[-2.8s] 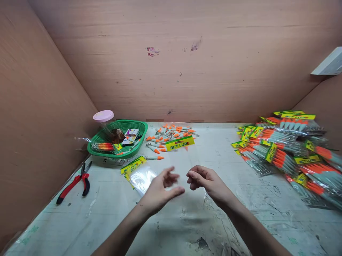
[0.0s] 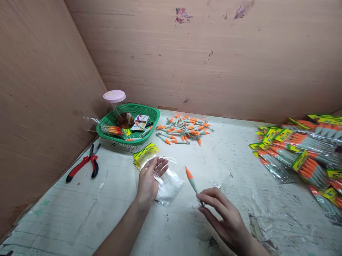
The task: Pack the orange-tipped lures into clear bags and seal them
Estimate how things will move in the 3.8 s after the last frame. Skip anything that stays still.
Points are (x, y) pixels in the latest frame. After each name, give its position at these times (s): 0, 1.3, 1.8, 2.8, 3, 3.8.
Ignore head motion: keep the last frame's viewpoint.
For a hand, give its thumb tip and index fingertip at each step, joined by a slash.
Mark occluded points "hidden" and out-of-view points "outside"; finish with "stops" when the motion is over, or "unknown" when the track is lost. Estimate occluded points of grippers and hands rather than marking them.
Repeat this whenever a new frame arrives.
clear bag with yellow header: (159, 169) (176, 171) (175, 172) (173, 171) (170, 173) (163, 170)
orange-tipped lure: (192, 183) (182, 178) (179, 173) (174, 176) (169, 175) (159, 172)
left hand: (156, 158)/(158, 159) (180, 170)/(182, 169) (180, 171)/(183, 171) (176, 168)/(185, 168) (174, 168)/(181, 166) (160, 163)/(165, 156)
right hand: (203, 205)/(196, 197) (196, 196)/(190, 186) (196, 191)/(190, 190) (191, 191)/(184, 194) (188, 192)/(180, 189) (189, 146)/(186, 147)

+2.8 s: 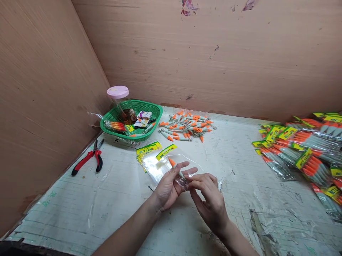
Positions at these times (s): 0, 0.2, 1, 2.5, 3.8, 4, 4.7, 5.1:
clear bag with yellow header: (176, 166) (173, 168) (166, 166) (164, 166) (172, 169) (172, 168) (168, 166) (167, 166)
orange-tipped lure: (178, 171) (173, 170) (163, 167) (161, 166) (167, 170) (166, 169) (163, 166) (162, 165)
orange-tipped lure: (181, 139) (181, 139) (182, 139) (196, 180) (171, 167) (171, 166) (167, 163) (166, 162)
left hand: (179, 164)/(188, 163) (177, 163)/(184, 162) (163, 159)/(168, 152) (161, 156)/(166, 150) (172, 161)/(176, 155) (171, 159)/(175, 154) (167, 158)/(170, 150) (166, 158)/(170, 151)
right hand: (195, 185)/(187, 188) (192, 187)/(184, 184) (192, 143)/(188, 144) (212, 200)/(206, 195) (204, 161)/(203, 161) (199, 131)/(198, 130) (196, 136)/(197, 134) (207, 141)/(206, 142)

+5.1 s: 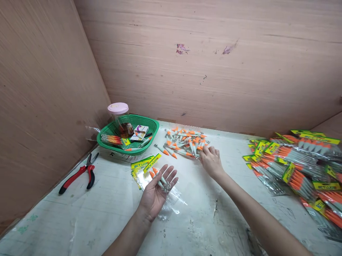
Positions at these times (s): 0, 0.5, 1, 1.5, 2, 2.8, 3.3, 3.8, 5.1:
clear bag with yellow header: (162, 182) (163, 183) (163, 184) (165, 186) (166, 186) (170, 188) (176, 191) (178, 193) (170, 188)
orange-tipped lure: (158, 181) (158, 181) (158, 182) (160, 184) (161, 185) (166, 189) (171, 192) (173, 194) (164, 187)
orange-tipped lure: (161, 178) (161, 178) (161, 179) (163, 181) (165, 182) (170, 185) (175, 189) (177, 192) (168, 185)
orange-tipped lure: hidden (208, 177) (211, 198) (211, 198) (210, 214) (202, 220) (183, 193) (181, 190) (170, 183)
orange-tipped lure: hidden (225, 173) (227, 191) (221, 199) (221, 199) (221, 199) (221, 199) (221, 199) (204, 203)
left hand: (162, 173)/(165, 165) (161, 175)/(165, 166) (161, 175)/(165, 165) (164, 177)/(167, 168) (165, 178)/(169, 169) (172, 180)/(176, 175) (177, 184)/(182, 179) (180, 188)/(183, 180) (172, 182)/(174, 174)
right hand: (201, 156)/(200, 157) (226, 174)/(228, 177) (230, 192)/(234, 196) (214, 227)/(209, 218) (233, 237)/(222, 222) (225, 244)/(213, 230) (203, 218)/(192, 211) (199, 217)/(192, 207) (208, 223)/(199, 215)

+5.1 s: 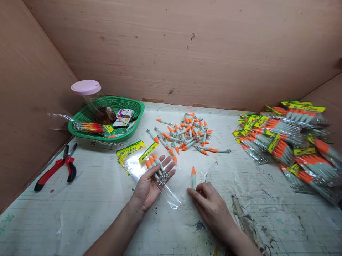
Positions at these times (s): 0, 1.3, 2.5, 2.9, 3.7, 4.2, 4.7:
clear bag with yellow header: (159, 171) (157, 171) (164, 176) (164, 174) (164, 175) (168, 176) (171, 177)
orange-tipped lure: (153, 171) (152, 171) (158, 175) (158, 174) (158, 175) (161, 177) (163, 178)
orange-tipped lure: (157, 168) (156, 168) (163, 174) (162, 172) (162, 173) (165, 175) (167, 175)
orange-tipped lure: (160, 165) (159, 166) (166, 171) (165, 169) (166, 170) (169, 172) (172, 173)
orange-tipped lure: (193, 179) (187, 199) (170, 168) (169, 167) (169, 167) (173, 169) (176, 171)
orange-tipped lure: (219, 151) (219, 151) (220, 152) (211, 159) (195, 209) (187, 184) (184, 177)
left hand: (161, 164)/(163, 157) (161, 165)/(162, 156) (165, 168)/(167, 161) (165, 168)/(167, 160) (167, 168)/(168, 161) (170, 171)/(172, 161) (176, 175)/(178, 165)
right hand: (197, 197)/(188, 191) (208, 224)/(195, 217) (228, 155)/(223, 152) (223, 169)/(217, 167) (220, 246)/(214, 230) (201, 206)/(195, 198) (198, 200)/(192, 196)

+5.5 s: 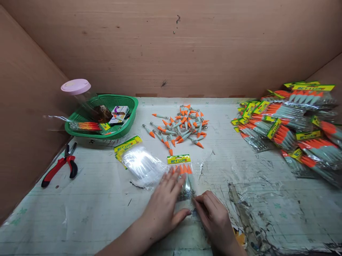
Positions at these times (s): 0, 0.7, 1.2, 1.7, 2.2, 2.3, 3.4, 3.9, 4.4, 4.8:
clear bag with yellow header: (182, 179) (183, 181) (182, 179) (182, 180) (183, 191) (183, 192) (329, 134) (338, 131) stops
orange-tipped lure: (167, 176) (176, 181) (175, 181) (176, 182) (176, 195) (176, 194) hidden hidden hidden hidden
orange-tipped lure: (171, 174) (180, 181) (179, 180) (179, 181) (180, 194) (180, 193) hidden hidden hidden hidden
orange-tipped lure: (175, 173) (184, 180) (182, 179) (183, 181) (184, 193) (184, 193) hidden hidden hidden hidden
orange-tipped lure: (186, 178) (187, 179) (186, 178) (187, 181) (188, 193) (189, 192) hidden hidden hidden hidden
orange-tipped lure: (191, 178) (192, 179) (190, 178) (191, 180) (193, 192) (193, 191) hidden hidden hidden hidden
orange-tipped lure: hidden hidden hidden hidden hidden hidden hidden hidden (222, 115) (203, 157)
left hand: (186, 203)/(185, 174) (180, 207)/(169, 182) (179, 205)/(167, 187) (164, 207)/(175, 194) (171, 218)/(176, 222) (171, 217)/(174, 222) unknown
right hand: (198, 200)/(196, 206) (202, 210)/(198, 211) (181, 216)/(182, 224) (242, 194)/(233, 185) (206, 216)/(202, 220) (204, 214)/(203, 220) outside (247, 118)/(251, 113) (220, 119)/(222, 114) (214, 158)/(203, 156)

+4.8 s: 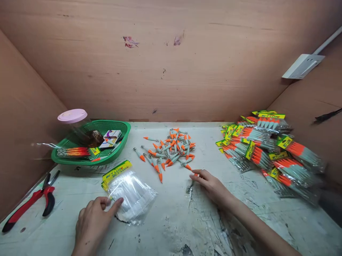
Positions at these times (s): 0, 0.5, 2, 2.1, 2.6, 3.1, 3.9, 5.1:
clear bag with yellow header: (130, 191) (130, 190) (139, 189) (142, 192) (149, 185) (152, 187) (149, 201) (149, 200)
orange-tipped lure: (192, 181) (190, 180) (169, 222) (169, 206) (154, 197) (159, 191) (148, 196) (149, 197)
left hand: (119, 198)/(107, 203) (135, 183)/(133, 175) (148, 182)/(149, 186) (151, 184)/(152, 188) (156, 188)/(164, 180) (151, 185)/(165, 181) (154, 192)/(166, 182) (151, 186)/(157, 179)
right hand: (202, 182)/(192, 180) (187, 192)/(184, 190) (189, 243)/(175, 243) (187, 231)/(173, 231) (171, 215)/(161, 210) (177, 210)/(170, 208) (174, 213)/(168, 208) (213, 253)/(202, 242)

